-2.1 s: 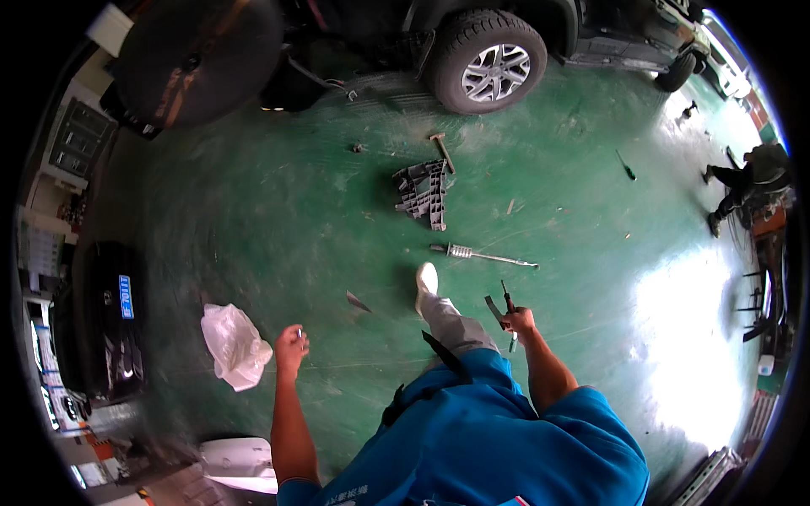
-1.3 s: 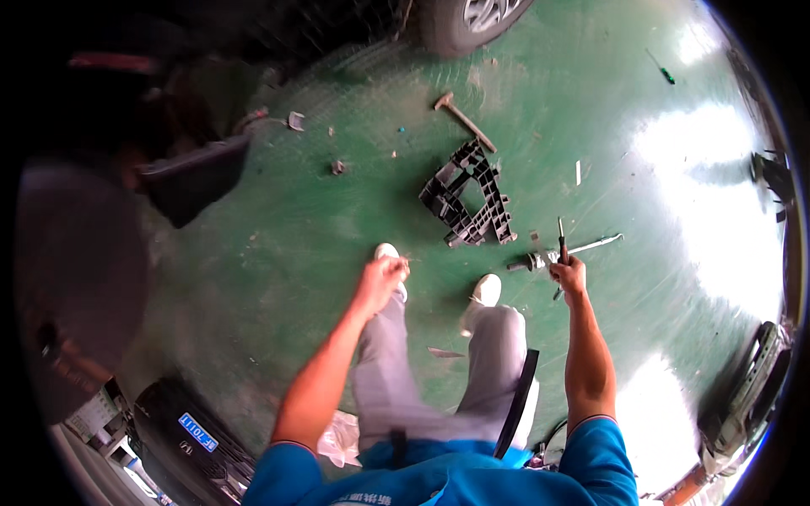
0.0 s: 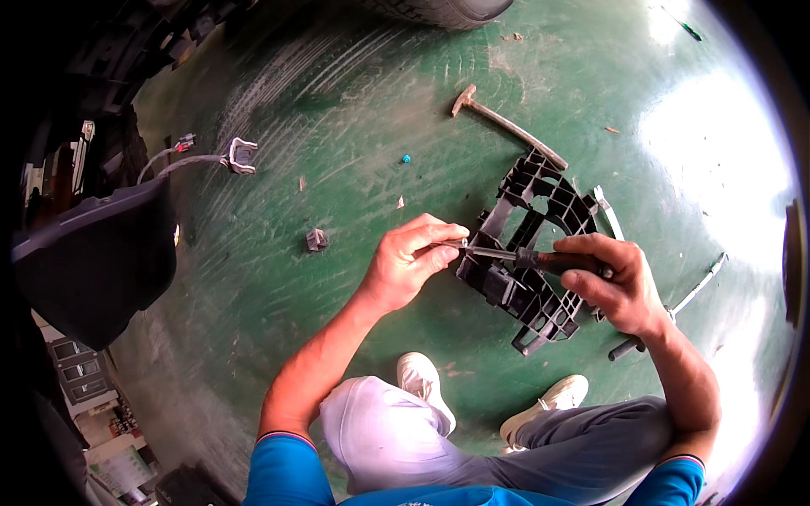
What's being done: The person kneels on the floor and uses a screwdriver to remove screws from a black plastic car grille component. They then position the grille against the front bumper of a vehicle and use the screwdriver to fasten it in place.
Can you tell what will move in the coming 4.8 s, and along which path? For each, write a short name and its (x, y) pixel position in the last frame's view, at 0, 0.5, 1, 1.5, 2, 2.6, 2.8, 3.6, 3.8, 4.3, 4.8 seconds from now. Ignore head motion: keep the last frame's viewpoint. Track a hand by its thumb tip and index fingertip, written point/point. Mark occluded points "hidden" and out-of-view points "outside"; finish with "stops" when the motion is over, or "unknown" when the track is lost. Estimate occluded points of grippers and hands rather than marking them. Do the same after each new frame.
ratchet wrench with green handle and extension: (557, 261) (544, 269) (595, 255) (607, 295) (576, 302) (534, 286) (534, 284) (514, 275) (527, 299) (532, 312) (506, 298)
black plastic lattice bracket: (528, 253) (528, 253) (528, 253) (543, 253) (543, 254) (538, 255) (540, 253) (541, 246) (539, 244) (543, 237) (538, 236)
small metal socket: (461, 240) (455, 261) (511, 248) (536, 283) (521, 308) (512, 300) (506, 304) hidden hidden hidden hidden
left hand: (452, 254)/(463, 235) (465, 270)/(471, 257) (448, 266)/(434, 247) (475, 266)/(465, 252) (457, 256)/(452, 248) (474, 267)/(468, 261) stops
right hand: (569, 280)/(559, 252) (560, 268)/(550, 267) (613, 263)/(610, 242) (621, 310)/(622, 286) (589, 311)/(592, 293) (538, 291)/(547, 274) (536, 292)/(547, 278) (493, 293)/(508, 282) (506, 286)/(496, 279) (511, 306)/(495, 289) (516, 308)/(514, 285)

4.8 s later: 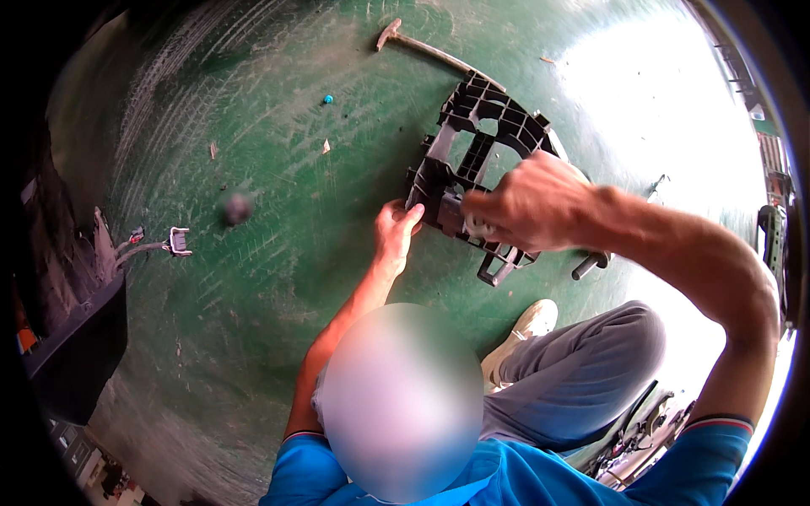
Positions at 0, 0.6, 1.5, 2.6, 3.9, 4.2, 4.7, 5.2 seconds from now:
ratchet wrench with green handle and extension: (478, 225) (483, 117) hidden hidden (536, 163) (533, 155) (531, 160) (517, 137)
black plastic lattice bracket: (481, 164) (540, 166) stops
left hand: (419, 207)/(409, 199) (462, 255)/(464, 225) (485, 224)/(486, 212) (484, 222)/(482, 211) (466, 214)/(464, 194) (463, 221)/(457, 203) (465, 234)/(451, 239) (468, 223)/(455, 229)
right hand: (492, 235)/(485, 209) (472, 205)/(473, 199) (483, 197)/(477, 190) (499, 226)/(495, 225) (474, 222)/(455, 208) (463, 218)/(444, 208) (464, 226)/(456, 222) (469, 229)/(465, 225)

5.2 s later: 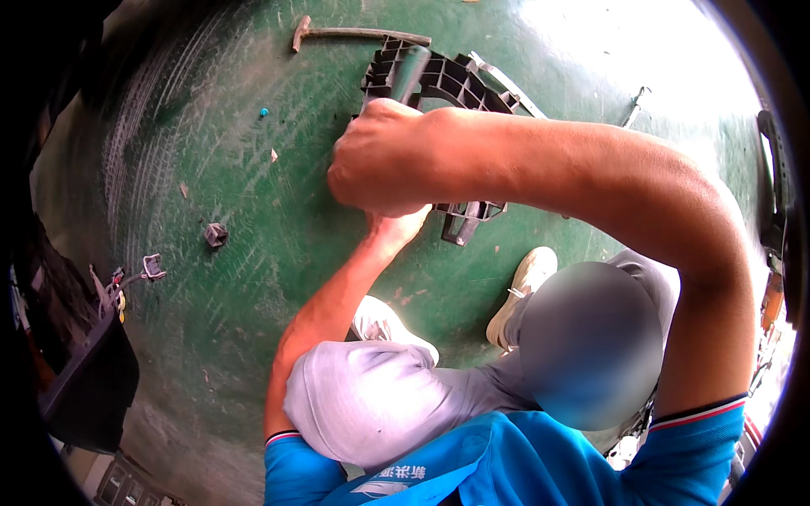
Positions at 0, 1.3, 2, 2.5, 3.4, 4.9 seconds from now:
ratchet wrench with green handle and extension: (409, 78) (440, 119) (356, 155) (339, 144) (346, 179) (374, 94)
black plastic lattice bracket: (449, 99) (449, 99) (415, 170) (424, 163) (430, 172) (430, 172)
small metal socket: hidden (409, 169) (342, 194) hidden hidden hidden
left hand: (426, 185)/(415, 196) (406, 195)/(401, 185) (385, 201)/(385, 195) (393, 190)/(394, 182) (372, 197)/(360, 186) (367, 183)/(360, 176)
right hand: (388, 189)/(387, 186) (449, 127)/(439, 121) (361, 159)/(354, 140) (330, 161)/(333, 143) (343, 181)/(348, 170) (340, 180)/(332, 179)

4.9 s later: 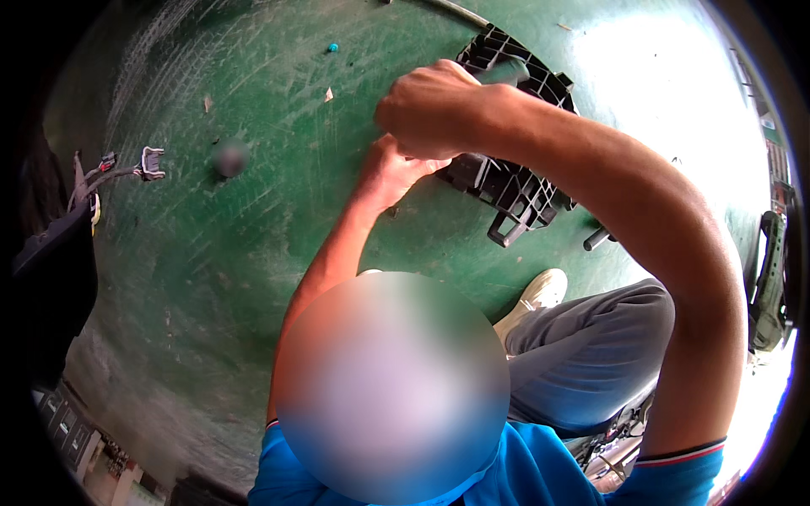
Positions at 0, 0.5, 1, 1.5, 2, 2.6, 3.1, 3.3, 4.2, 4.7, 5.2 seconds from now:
ratchet wrench with green handle and extension: (501, 76) (482, 58) (500, 71) (499, 79) (492, 65) (475, 57) (459, 50) (480, 43) (490, 103) (492, 97) (507, 91)
small metal socket: hidden hidden hidden hidden hidden hidden hidden hidden (440, 148) (443, 142) (450, 132)
left hand: (440, 155)/(432, 146) (445, 156)/(443, 145) (437, 151)/(431, 141) (438, 148)/(426, 140) (438, 154)/(433, 143) (441, 155)/(430, 143) (439, 176)/(438, 163) (440, 172)/(439, 163) (433, 165)/(429, 162) (441, 167)/(435, 172) (387, 184)/(385, 181)
right hand: (433, 140)/(417, 137) (433, 145)/(421, 130) (421, 142)/(416, 132) (414, 140)/(405, 127) (424, 136)/(412, 130) (419, 142)/(417, 128) (424, 140)/(417, 147) (429, 126)/(420, 134) (504, 109)/(493, 107) (506, 102)/(494, 97) (512, 104)/(501, 90)

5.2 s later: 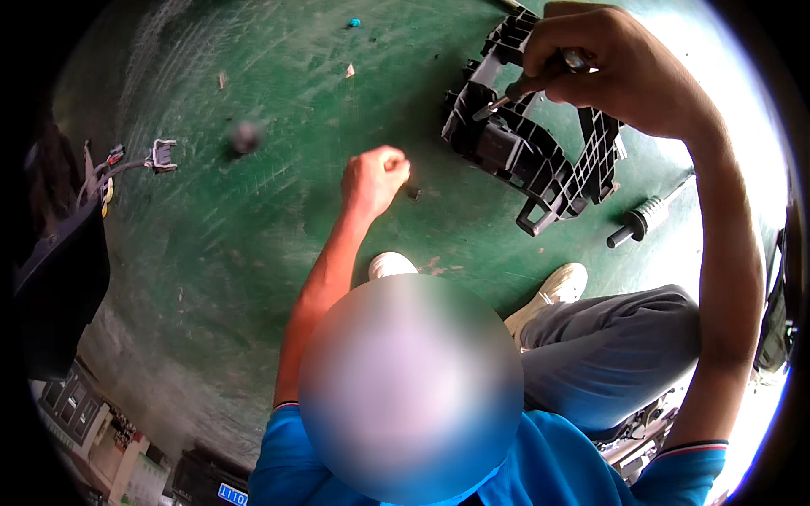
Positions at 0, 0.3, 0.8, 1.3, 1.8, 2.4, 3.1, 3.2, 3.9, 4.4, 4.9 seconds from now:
ratchet wrench with green handle and extension: (547, 73) (529, 61) (483, 70) (496, 69) (494, 69) (477, 85) outside (466, 91) (500, 43) (522, 13) (548, 40)
black plastic lattice bracket: (533, 137) (533, 137) (516, 132) (518, 124) (525, 119) (535, 136) (546, 133) stops
small metal socket: (482, 114) (462, 106) hidden hidden hidden hidden hidden hidden hidden hidden hidden
left hand: (410, 163)/(408, 160) (405, 189)/(400, 173) (459, 146)/(442, 118) (465, 148)/(452, 129) (467, 149)/(457, 133) (449, 149)/(438, 121) (488, 114)/(475, 114) (480, 114)/(471, 117) (478, 113)/(471, 106) (477, 122)/(468, 116) (462, 125)/(455, 113)
right hand: (551, 88)/(540, 72) (531, 70)/(525, 49) (487, 84)/(485, 69) (487, 75)/(501, 59) (484, 72)/(510, 69) (481, 104)/(479, 80) (474, 73)/(473, 64) (473, 80)/(476, 73) (470, 87)/(464, 82) (479, 92)/(466, 87) (472, 99)/(450, 93)

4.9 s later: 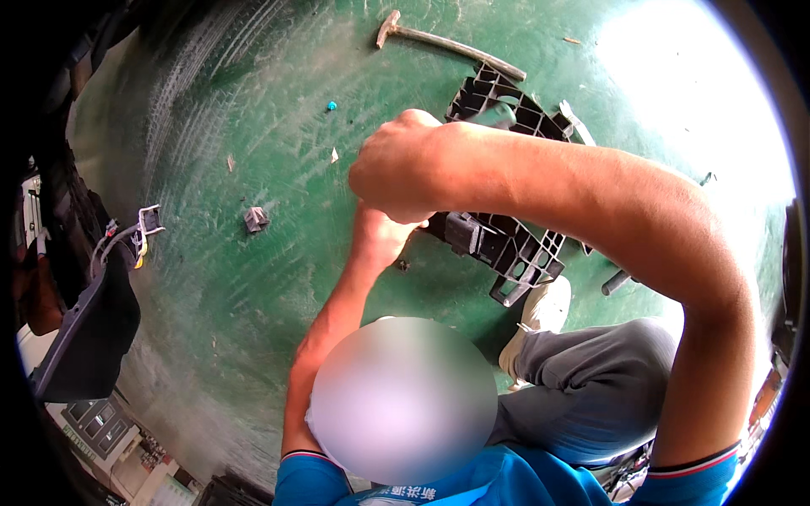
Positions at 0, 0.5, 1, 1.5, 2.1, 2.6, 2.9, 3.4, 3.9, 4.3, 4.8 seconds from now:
ratchet wrench with green handle and extension: (492, 118) (504, 125) (500, 107) (414, 195) (505, 120) (423, 102) (452, 105) (435, 141) (576, 112) (527, 146) (523, 150)
small metal socket: hidden hidden hidden hidden hidden hidden hidden (385, 198) (473, 95) (426, 149) (423, 153)
left hand: (429, 211)/(422, 199) (435, 198)/(424, 186) (445, 198)/(432, 187) (442, 210)/(435, 193) (452, 213)/(453, 202) (450, 213)/(450, 204) (452, 214)/(452, 204) (432, 217)/(426, 206) (476, 247)/(444, 216) (484, 238)/(451, 210) (472, 233)/(444, 211)
right hand: (416, 206)/(401, 197) (416, 197)/(406, 187) (397, 187)/(406, 168) (409, 194)/(405, 181) (400, 202)/(404, 181) (399, 210)/(400, 197) (405, 205)/(402, 198) (471, 138)/(456, 124) (603, 112)/(597, 102) (553, 144)/(548, 136) (546, 149)/(541, 138)

